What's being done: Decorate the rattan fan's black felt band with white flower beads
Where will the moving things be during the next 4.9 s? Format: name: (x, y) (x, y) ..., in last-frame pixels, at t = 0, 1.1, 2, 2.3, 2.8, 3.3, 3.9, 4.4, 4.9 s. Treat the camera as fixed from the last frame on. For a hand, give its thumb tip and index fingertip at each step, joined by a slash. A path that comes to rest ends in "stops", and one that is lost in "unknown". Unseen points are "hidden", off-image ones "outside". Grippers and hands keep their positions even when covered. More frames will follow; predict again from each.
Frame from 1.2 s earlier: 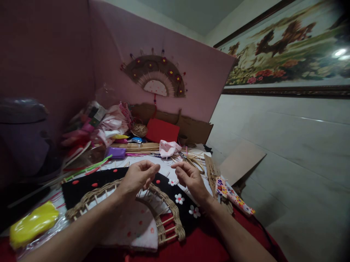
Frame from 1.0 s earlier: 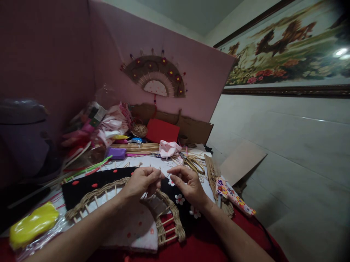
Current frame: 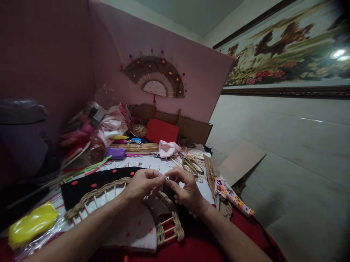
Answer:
small white petal bead: (166, 178) (164, 179) (161, 178) stops
left hand: (167, 177)/(163, 184) (166, 174)/(162, 185) (152, 193)/(157, 194) (156, 199)/(155, 183) (160, 201)/(155, 185) stops
right hand: (167, 180)/(166, 181) (168, 180)/(168, 182) (165, 175)/(165, 173) (160, 178)/(161, 176) (158, 180)/(160, 177) (157, 181)/(159, 179) (159, 181)/(160, 179) (167, 177)/(159, 177) (168, 182)/(159, 181)

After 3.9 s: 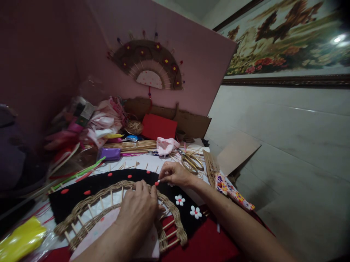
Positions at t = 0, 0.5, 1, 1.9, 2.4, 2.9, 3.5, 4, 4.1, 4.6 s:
left hand: (160, 205)/(154, 188) (159, 205)/(154, 189) (159, 203)/(154, 189) (158, 202)/(153, 191) (157, 177)/(161, 180) (167, 178)/(166, 191) (157, 170)/(155, 179) (161, 175)/(159, 183) (166, 179)/(163, 188) (167, 179)/(163, 188)
right hand: (158, 183)/(160, 180) (167, 177)/(158, 178) (168, 183)/(158, 182) (171, 175)/(160, 171) (165, 171)/(164, 170) (166, 181)/(166, 178) (172, 174)/(167, 168) (170, 176)/(166, 167) (167, 183)/(163, 172) (165, 185)/(164, 182)

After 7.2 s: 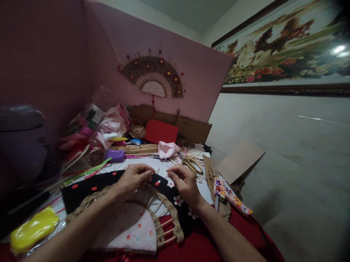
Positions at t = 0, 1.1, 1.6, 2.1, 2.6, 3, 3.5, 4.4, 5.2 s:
small white petal bead: (154, 172) (157, 173) (157, 179) (157, 181) (157, 181) hidden hidden hidden hidden
left hand: (156, 173)/(154, 174) (159, 173)/(157, 173) (158, 178)/(158, 179) (159, 179)/(160, 180) (158, 179)/(159, 181) (158, 179)/(158, 181) (155, 177)/(158, 178) (149, 178)/(158, 183) (148, 177)/(159, 181)
right hand: (169, 173)/(167, 173) (172, 169)/(170, 169) (172, 170)/(169, 171) (171, 171)/(168, 172) (170, 176)/(164, 176) (167, 190)/(156, 186) (164, 191)/(156, 187) (164, 192)/(156, 189) (167, 186)/(159, 183)

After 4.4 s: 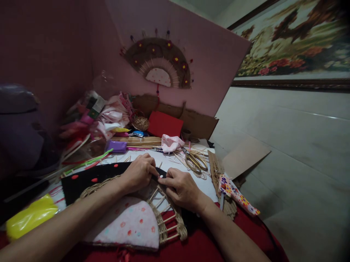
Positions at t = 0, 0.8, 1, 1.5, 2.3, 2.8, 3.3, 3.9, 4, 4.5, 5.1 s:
small white petal bead: hidden hidden hidden hidden hidden hidden (168, 173) (165, 175) (165, 175) (160, 163) (162, 167)
left hand: (151, 172)/(161, 178) (150, 170)/(161, 175) (150, 171)/(161, 175) (154, 171)/(162, 177) (161, 165)/(166, 165) (174, 174)/(168, 183) (172, 172)/(168, 179) (167, 178)/(164, 180) (163, 174)/(162, 176) (164, 162)/(158, 168) (165, 164)/(160, 171)
right hand: (167, 187)/(158, 183) (170, 181)/(162, 177) (170, 181)/(161, 176) (169, 181)/(160, 176) (171, 174)/(169, 171) (171, 177)/(169, 175) (171, 176)/(171, 176) (168, 180)/(166, 180) (169, 180)/(168, 181) (173, 171)/(173, 170) (171, 173)/(169, 173)

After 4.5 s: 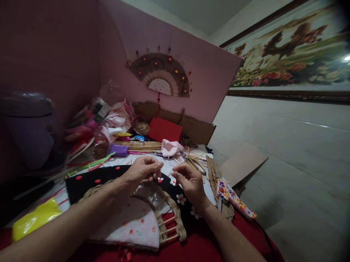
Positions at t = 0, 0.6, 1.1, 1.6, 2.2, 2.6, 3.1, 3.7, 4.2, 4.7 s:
small white petal bead: (161, 164) (163, 169) (165, 172) (168, 176) (161, 167) (162, 167) (162, 168) (160, 172) (158, 176) (157, 180)
left hand: (165, 163)/(160, 170) (166, 165)/(161, 172) (168, 172)/(165, 174) (171, 176)/(168, 180) (163, 167)/(162, 167) (165, 163)/(161, 170) (164, 167)/(162, 170) (165, 175)/(162, 171) (159, 177)/(159, 176) (157, 178)/(158, 180)
right hand: (173, 173)/(173, 172) (171, 174)/(170, 175) (171, 176)/(171, 175) (170, 178)/(171, 180) (174, 176)/(174, 177) stops

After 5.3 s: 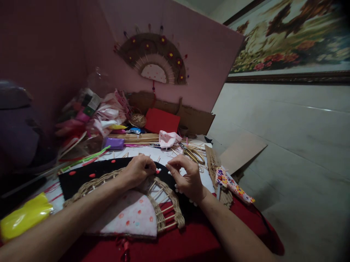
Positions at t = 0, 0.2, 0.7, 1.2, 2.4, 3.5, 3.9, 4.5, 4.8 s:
left hand: (155, 170)/(156, 172) (153, 168)/(156, 170) (149, 169)/(158, 174) (149, 171)/(157, 175) (154, 172)/(158, 175) (150, 169)/(157, 174) (147, 168)/(157, 171) (161, 165)/(164, 167) (169, 172)/(165, 174)

